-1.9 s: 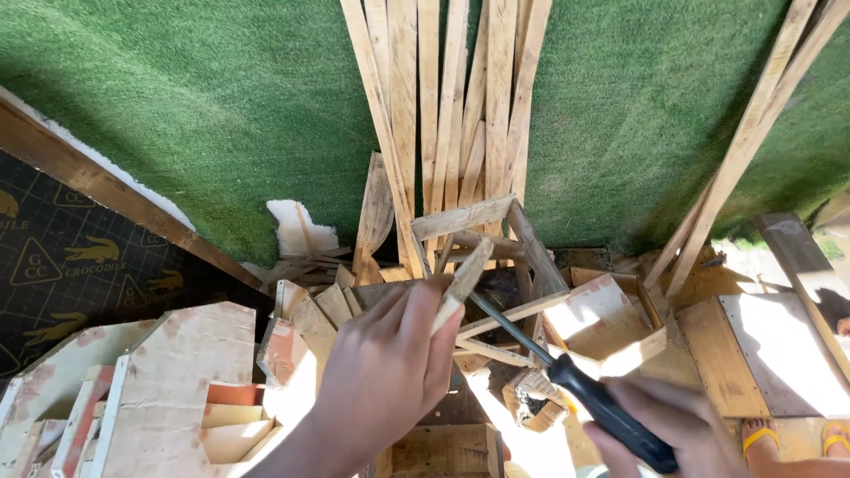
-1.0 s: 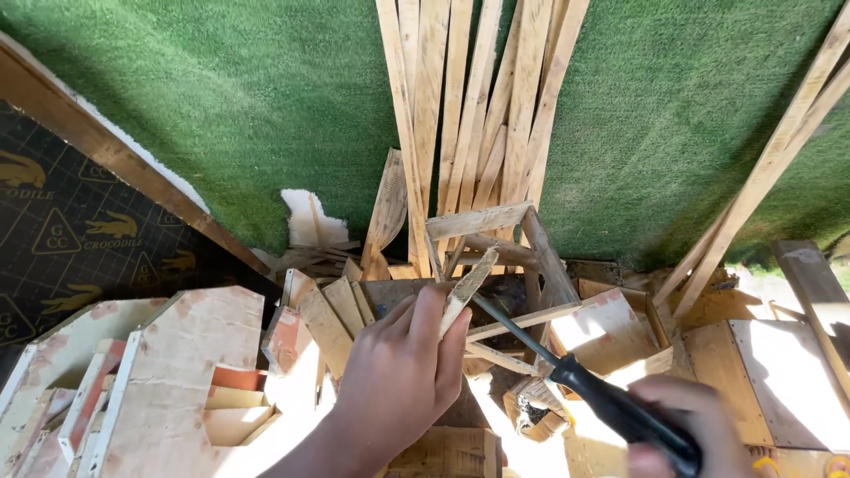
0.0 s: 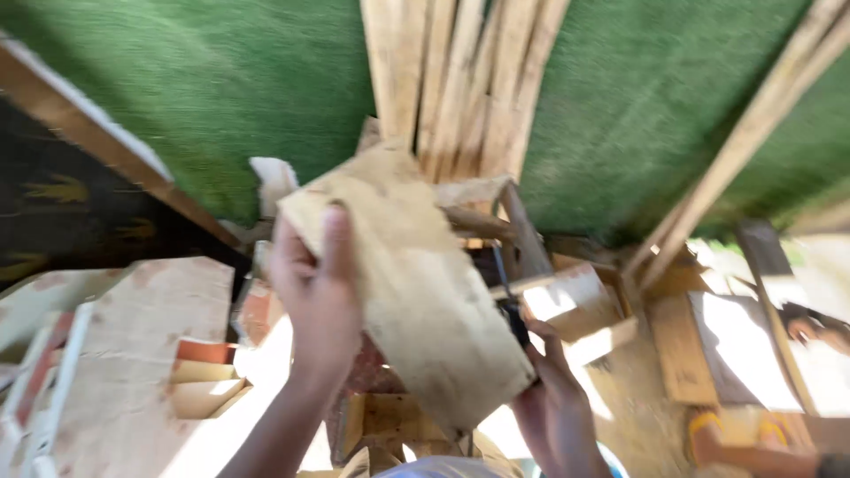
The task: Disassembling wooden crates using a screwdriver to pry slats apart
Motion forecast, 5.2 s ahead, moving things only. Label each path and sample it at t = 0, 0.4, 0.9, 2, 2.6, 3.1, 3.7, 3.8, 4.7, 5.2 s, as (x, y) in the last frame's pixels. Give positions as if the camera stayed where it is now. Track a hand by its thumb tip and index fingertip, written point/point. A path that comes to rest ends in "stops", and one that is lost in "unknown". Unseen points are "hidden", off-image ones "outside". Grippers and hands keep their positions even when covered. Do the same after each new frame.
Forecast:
rectangular plywood board: (405, 285) (387, 290) (299, 255) (273, 258) (257, 249) (246, 239) (306, 288) (302, 297) (351, 432) (421, 409)
black-handled screwdriver: (511, 308) (535, 290) (549, 372) (471, 415) (446, 419) (440, 422) (570, 379) (561, 378) (544, 468) (531, 386)
left hand: (337, 213)/(342, 200) (405, 333)/(413, 306) (329, 294)/(335, 267) (358, 315)/(351, 276) (345, 300)/(337, 266) (351, 305)/(342, 270) (330, 332)/(312, 304) (320, 339)/(315, 322) (383, 462)/(362, 457) (380, 426)/(382, 411)
right hand: (531, 347)/(532, 330) (533, 331)/(540, 302) (548, 400)/(555, 382) (472, 435)/(467, 427) (450, 443)/(453, 417) (447, 444)/(442, 409) (533, 396)/(546, 383) (531, 388)/(547, 393) (527, 459)/(536, 476) (502, 382)/(504, 376)

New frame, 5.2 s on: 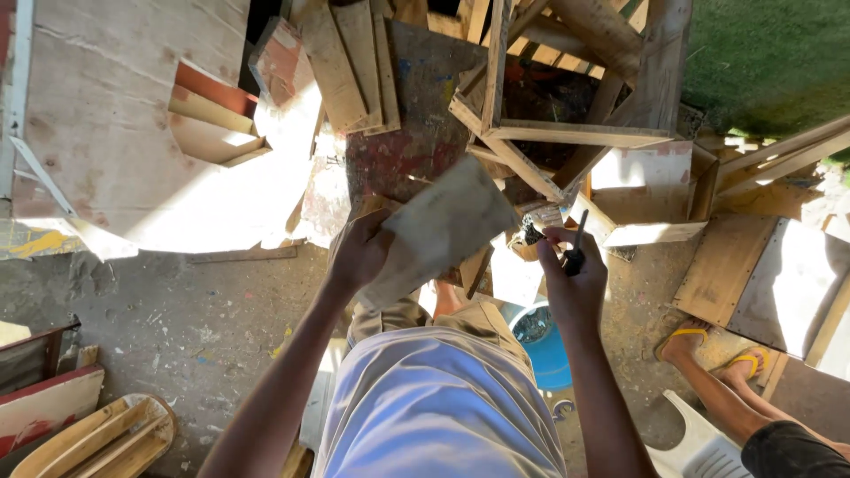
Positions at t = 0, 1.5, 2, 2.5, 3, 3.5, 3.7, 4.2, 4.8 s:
rectangular plywood board: (436, 231) (419, 248) stops
black-handled screwdriver: (575, 252) (508, 297) (495, 291) (489, 291) (488, 288) (490, 291) (489, 289) (491, 291) (497, 294)
left hand: (388, 233)/(394, 219) (426, 234)/(420, 223) (415, 235)/(408, 223) (415, 233)/(409, 221) (415, 235)/(408, 223) (415, 236)/(408, 223) (415, 237)/(408, 224) (414, 237)/(408, 222) (415, 234)/(410, 218)
right hand: (542, 237)/(547, 230) (485, 298)/(487, 301) (477, 292)/(480, 296) (474, 291)/(479, 293) (472, 291)/(478, 293) (476, 292)/(480, 294) stops

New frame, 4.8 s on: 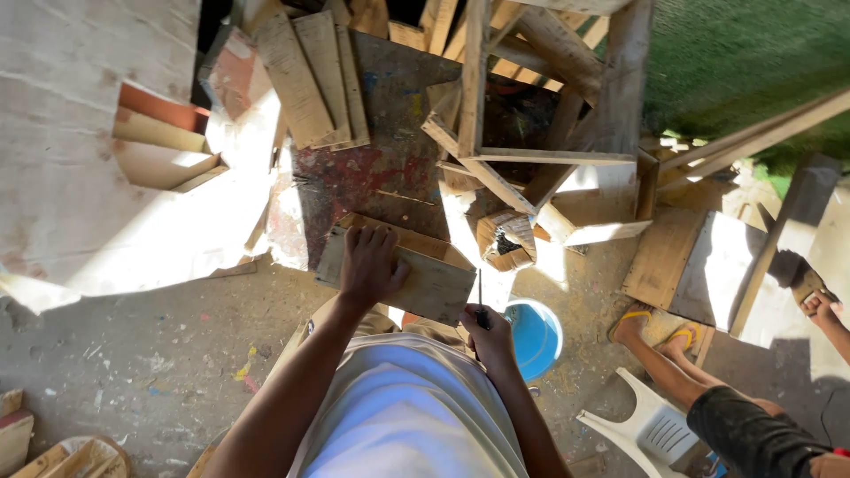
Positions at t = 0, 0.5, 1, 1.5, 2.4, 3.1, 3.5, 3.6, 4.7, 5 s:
black-handled screwdriver: (481, 312) (482, 312) (482, 311) (480, 312) (480, 315) (475, 315) (477, 315) (475, 315) (491, 301) (489, 291)
left hand: (401, 262)/(395, 245) (402, 256)/(392, 246) (404, 258)/(394, 246) (405, 256)/(395, 245) (404, 257)/(394, 247) (405, 256)/(395, 246) (407, 257)/(397, 245) (406, 256)/(396, 245) (369, 230)/(351, 210) (344, 231)/(338, 231)
right hand: (463, 316)/(465, 311) (466, 314)/(463, 311) (463, 315)/(462, 313) (463, 317)/(463, 313) (461, 321)/(461, 320) (460, 320)/(460, 317) (463, 320)/(462, 318) (462, 320)/(461, 318) (473, 303)/(476, 300) (470, 294)/(474, 291)

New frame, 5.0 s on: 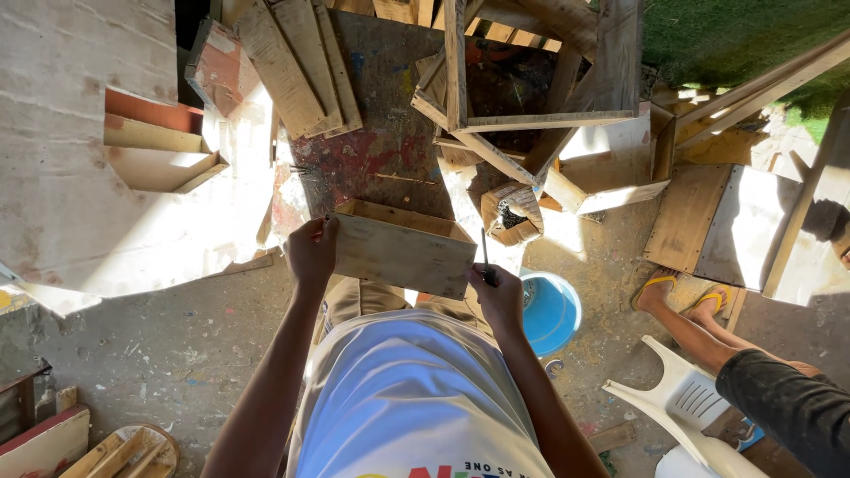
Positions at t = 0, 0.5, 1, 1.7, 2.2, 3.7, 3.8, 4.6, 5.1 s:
black-handled screwdriver: (487, 268) (481, 266) (493, 268) (504, 207) (504, 206) (538, 232) (553, 255) (353, 219) (351, 217)
left hand: (337, 219)/(331, 220) (334, 222)/(327, 216) (340, 221)/(328, 214) (279, 426)/(263, 424) (311, 450)/(297, 451) (257, 409)/(244, 392) (255, 379)/(242, 364) (334, 231)/(327, 212) (328, 228)/(327, 215)
right hand: (469, 273)/(473, 270) (470, 271)/(472, 270) (479, 268)/(476, 275) (508, 216)/(507, 213) (508, 212)/(515, 217) (525, 238)/(520, 231) (533, 244)/(534, 239) (323, 225)/(330, 222) (325, 220)/(330, 217)

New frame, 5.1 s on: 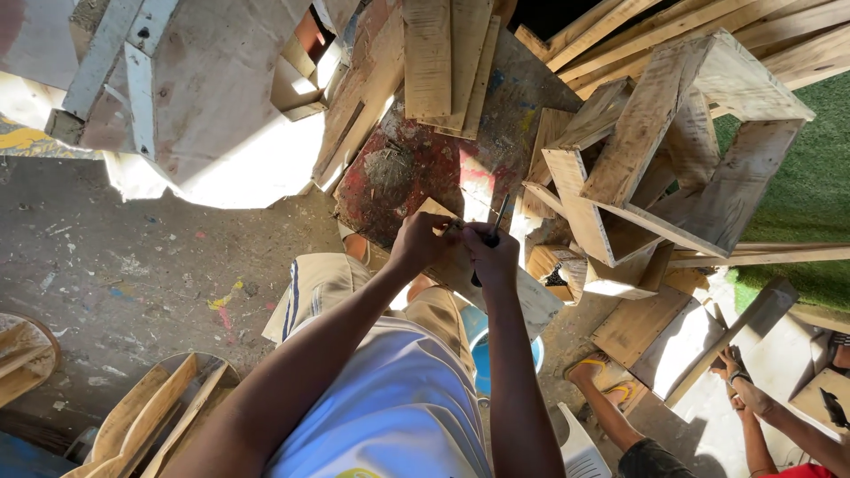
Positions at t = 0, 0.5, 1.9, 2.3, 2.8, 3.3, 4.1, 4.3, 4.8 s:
black-handled screwdriver: (491, 239) (490, 231) (496, 228) (502, 237) (510, 256) (490, 235) (488, 232) (489, 228) (465, 171)
right hand: (465, 230)/(467, 228) (462, 227)/(463, 223) (458, 229)/(459, 228) (464, 233)/(471, 233) (499, 276)/(500, 262) (487, 272)/(494, 255) (488, 270)/(491, 251) (495, 273)/(490, 249) (496, 225)/(492, 216)

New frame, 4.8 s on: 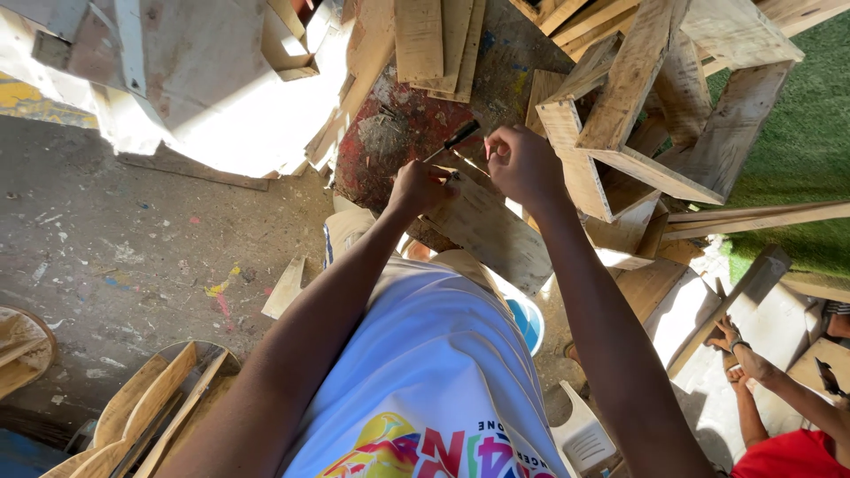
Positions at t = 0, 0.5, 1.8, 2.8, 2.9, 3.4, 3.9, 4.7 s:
black-handled screwdriver: (454, 139) (454, 139) (524, 208) (499, 196) (496, 194) (490, 187) (482, 173) (479, 175)
right hand: (492, 161)/(488, 153) (488, 142)/(491, 140) (523, 225)/(536, 201) (521, 210)/(506, 195) (517, 209)/(502, 194) (502, 194)/(500, 181) (492, 178)/(494, 155) (490, 176)/(493, 148)

